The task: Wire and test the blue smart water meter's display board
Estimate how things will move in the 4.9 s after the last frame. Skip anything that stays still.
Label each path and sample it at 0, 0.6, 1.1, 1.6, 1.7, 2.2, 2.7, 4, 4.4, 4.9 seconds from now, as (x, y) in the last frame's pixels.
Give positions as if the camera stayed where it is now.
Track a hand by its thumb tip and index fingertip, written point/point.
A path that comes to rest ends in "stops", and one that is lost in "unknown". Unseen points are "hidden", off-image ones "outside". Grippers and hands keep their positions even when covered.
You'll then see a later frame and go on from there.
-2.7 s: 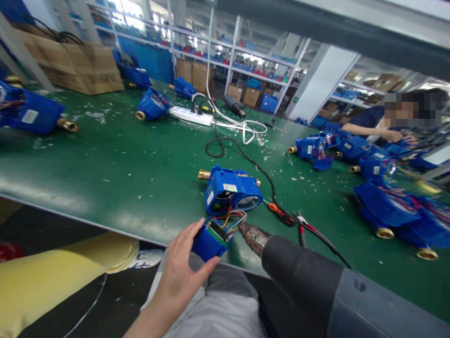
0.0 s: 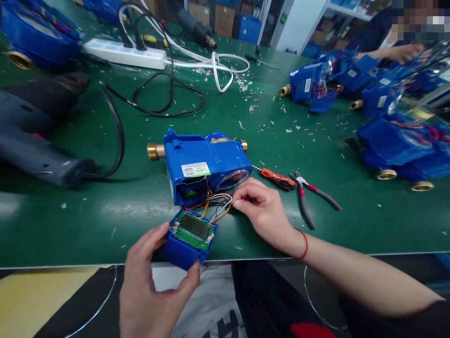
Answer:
display board in blue cover: (190, 239) (213, 235) (211, 245) stops
left hand: (188, 252)/(167, 221) (213, 217)/(215, 209) (218, 219)/(220, 224) (221, 219)/(227, 222) (223, 220)/(227, 222) (223, 221)/(226, 221) (223, 218)/(219, 231) (224, 219)/(219, 229) stops
right hand: (235, 199)/(235, 207) (227, 210)/(224, 214) (232, 202)/(234, 207) (225, 217)/(228, 220) (225, 215)/(227, 218) (228, 214)/(233, 223) (230, 216)/(232, 224) (233, 216)/(232, 227) (231, 218)/(228, 220) (236, 211)/(232, 215)

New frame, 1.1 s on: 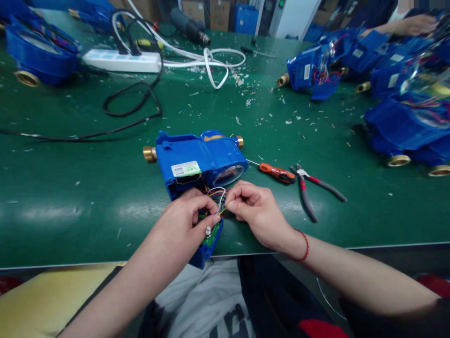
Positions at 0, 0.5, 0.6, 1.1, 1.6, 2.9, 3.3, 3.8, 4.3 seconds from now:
right hand: (228, 199)/(231, 204) (221, 214)/(225, 217) (222, 211)/(224, 214) (225, 211)/(230, 220) (227, 213)/(230, 220) (230, 213)/(229, 223) (227, 215)/(225, 216) (232, 207)/(228, 212) (230, 215)/(224, 211)

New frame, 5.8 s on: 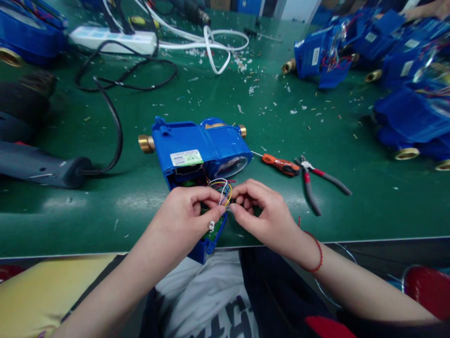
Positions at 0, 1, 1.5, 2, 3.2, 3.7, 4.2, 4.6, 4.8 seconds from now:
left hand: (224, 209)/(232, 211) (222, 209)/(222, 203) (224, 206)/(226, 212) (222, 208)/(227, 212) (220, 204)/(221, 210) (222, 208)/(221, 207) stops
right hand: (233, 202)/(230, 202) (222, 202)/(223, 206) (228, 198)/(228, 208) (230, 202)/(230, 209) (231, 193)/(235, 210) (225, 207)/(226, 212) (227, 206)/(229, 215) (226, 208)/(227, 213) (226, 209)/(226, 212)

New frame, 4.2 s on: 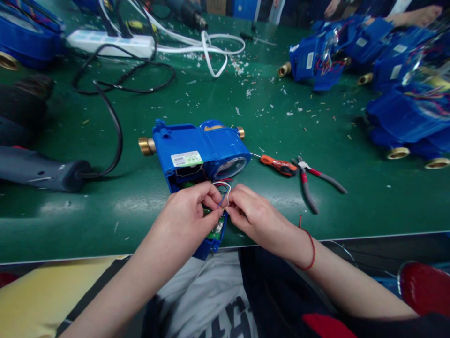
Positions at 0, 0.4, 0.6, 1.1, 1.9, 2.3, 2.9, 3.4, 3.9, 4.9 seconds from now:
display board in blue cover: (214, 235) (214, 235) (213, 234) (201, 229) (142, 235) (147, 219) (154, 225) (154, 226) (151, 227) (159, 228)
left hand: (218, 211)/(222, 208) (220, 212)/(223, 205) (220, 213)/(223, 206) (203, 222)/(197, 201) (144, 248)/(139, 227) (154, 234)/(132, 219) (162, 237)/(139, 226) (162, 237)/(142, 224) (162, 237)/(140, 224) (169, 235)/(136, 235)
right hand: (227, 207)/(229, 216) (226, 208)/(227, 213) (226, 209)/(226, 213) (240, 197)/(230, 201) (169, 240)/(179, 221) (209, 184)/(208, 199) (186, 220)/(191, 226) (191, 222)/(190, 222) (191, 220)/(201, 230) (179, 225)/(191, 234)

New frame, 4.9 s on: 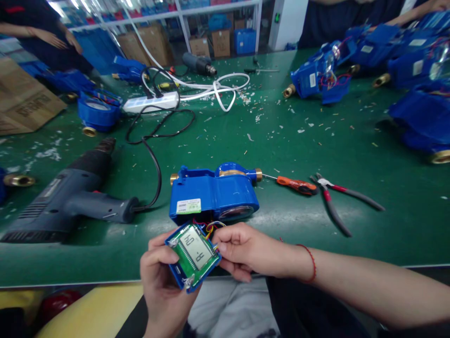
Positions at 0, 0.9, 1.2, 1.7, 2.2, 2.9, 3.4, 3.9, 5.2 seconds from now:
blue water meter body: (214, 195) (214, 195) (214, 195) (214, 195) (214, 195) (214, 195) (214, 195) (206, 198) (248, 198)
display board in blue cover: (193, 254) (198, 255) (200, 255) (199, 253) (200, 256) (195, 251) (185, 250) (173, 249) (281, 173)
left hand: (201, 261)/(176, 262) (201, 252)/(191, 267) (201, 253)/(193, 269) (211, 256)/(193, 261) (209, 269)/(196, 247) (204, 263)/(204, 255) unknown
right hand: (209, 251)/(219, 260) (205, 248)/(231, 261) (211, 240)/(229, 264) (206, 237)/(229, 252) (211, 239)/(231, 256) (225, 233)/(211, 237) (263, 216)/(248, 213) (205, 193)/(217, 179) (278, 152)/(261, 161)

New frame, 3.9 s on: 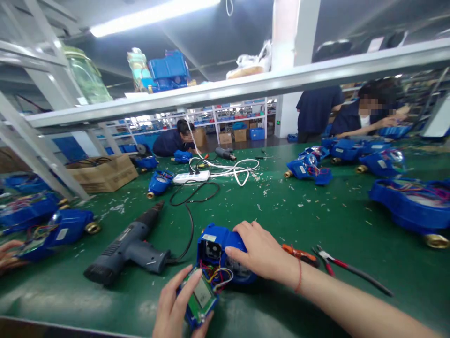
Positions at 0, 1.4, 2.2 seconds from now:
blue water meter body: (226, 253) (257, 258) (235, 263)
display board in blue cover: (198, 297) (282, 239) (279, 242)
left hand: (198, 302)/(199, 273) (270, 259)/(242, 217) (249, 252)/(220, 216)
right hand: (226, 249)/(234, 239) (276, 223)/(267, 228) (277, 239)/(278, 235)

